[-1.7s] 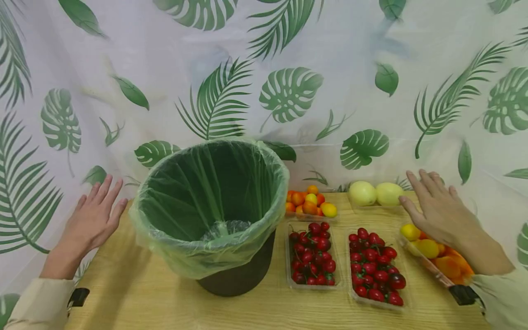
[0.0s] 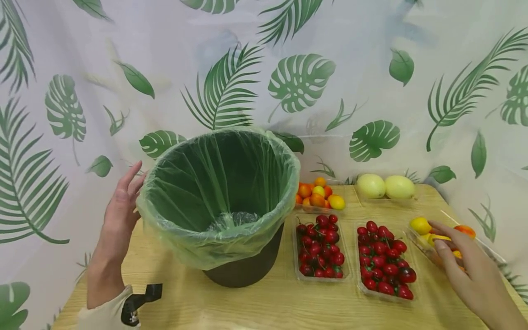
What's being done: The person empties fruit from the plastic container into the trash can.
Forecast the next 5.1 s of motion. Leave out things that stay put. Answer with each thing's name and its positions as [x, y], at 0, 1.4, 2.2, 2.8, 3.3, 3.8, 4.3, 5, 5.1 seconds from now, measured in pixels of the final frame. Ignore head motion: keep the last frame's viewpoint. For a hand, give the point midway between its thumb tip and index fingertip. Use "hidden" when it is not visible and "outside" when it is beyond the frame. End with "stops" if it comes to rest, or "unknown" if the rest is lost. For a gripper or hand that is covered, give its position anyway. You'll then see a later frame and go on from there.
clear plastic fruit container: [385, 261] [385, 261] [387, 260] [381, 264] [384, 258] [387, 249] [389, 230] [384, 198] [382, 192]
left hand: [153, 175] [172, 184] [174, 183] unknown
right hand: [425, 226] [405, 263] [408, 257] [408, 259] [409, 257] [410, 248] [413, 230] [414, 198] [413, 194]

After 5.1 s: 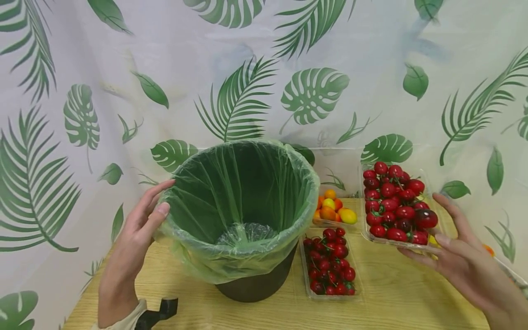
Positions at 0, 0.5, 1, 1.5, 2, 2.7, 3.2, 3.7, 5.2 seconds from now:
clear plastic fruit container: [398, 206] [389, 185] [370, 169] [347, 150] [317, 140] [290, 140] [282, 143] [279, 145] [277, 146]
right hand: [430, 209] [425, 192] [408, 174] [387, 154] [356, 142] [324, 142] [314, 145] [309, 146] [300, 152]

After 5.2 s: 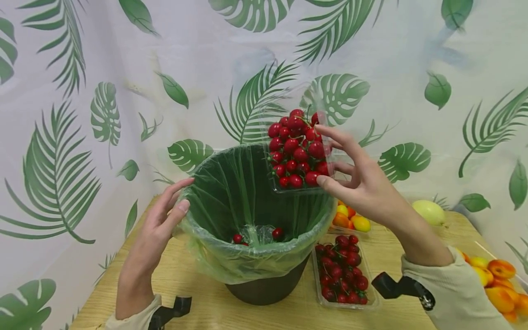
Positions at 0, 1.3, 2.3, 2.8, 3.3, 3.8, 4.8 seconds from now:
clear plastic fruit container: [297, 149] [293, 150] [291, 150] [288, 151] [294, 153] [348, 168] [440, 260]
right hand: [322, 156] [317, 159] [312, 162] [309, 164] [317, 164] [393, 166] [471, 263]

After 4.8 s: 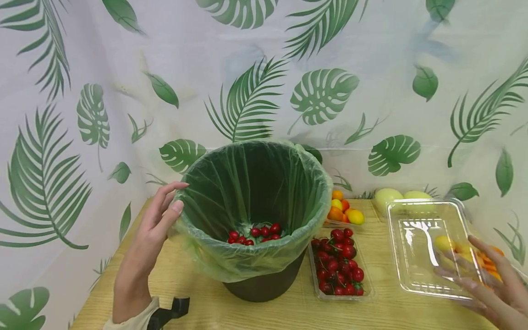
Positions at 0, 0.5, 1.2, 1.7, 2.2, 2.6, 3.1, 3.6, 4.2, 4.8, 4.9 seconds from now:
clear plastic fruit container: [431, 249] [414, 275] [414, 284] [406, 280] stops
right hand: [460, 251] [438, 264] [439, 273] [414, 259] [367, 246] [360, 254] [354, 262] [352, 263] [355, 259] [359, 251] [361, 250]

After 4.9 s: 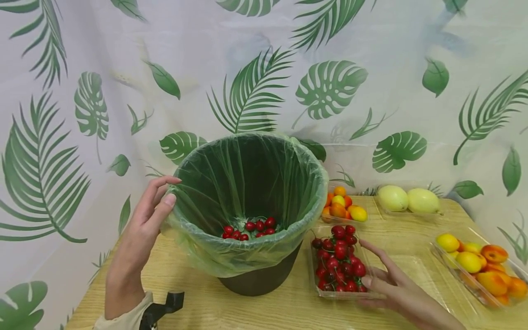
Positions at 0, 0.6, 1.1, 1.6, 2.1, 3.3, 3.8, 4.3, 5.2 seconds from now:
clear plastic fruit container: [340, 262] [353, 245] [369, 217] [379, 186] [370, 158] [322, 129] [302, 137] [299, 136] [293, 136]
right hand: [363, 247] [380, 236] [401, 214] [414, 190] [410, 163] [359, 144] [337, 145] [330, 147] [320, 149]

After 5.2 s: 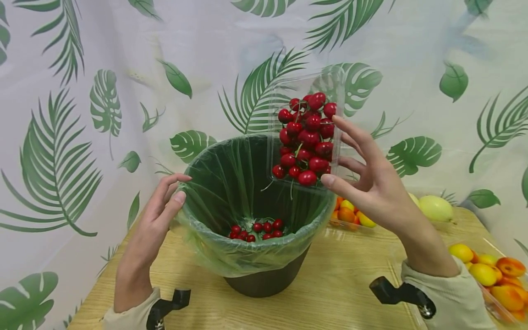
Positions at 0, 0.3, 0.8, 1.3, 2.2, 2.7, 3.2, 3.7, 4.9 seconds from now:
clear plastic fruit container: [305, 138] [301, 136] [300, 137] [299, 136] [298, 139] [296, 140] [296, 142] [297, 142] [390, 196]
black trash can with green liner: hidden hidden hidden hidden [256, 215] [256, 215] hidden hidden [245, 212]
right hand: [332, 152] [328, 155] [326, 158] [325, 158] [321, 161] [318, 163] [316, 165] [318, 165] [427, 211]

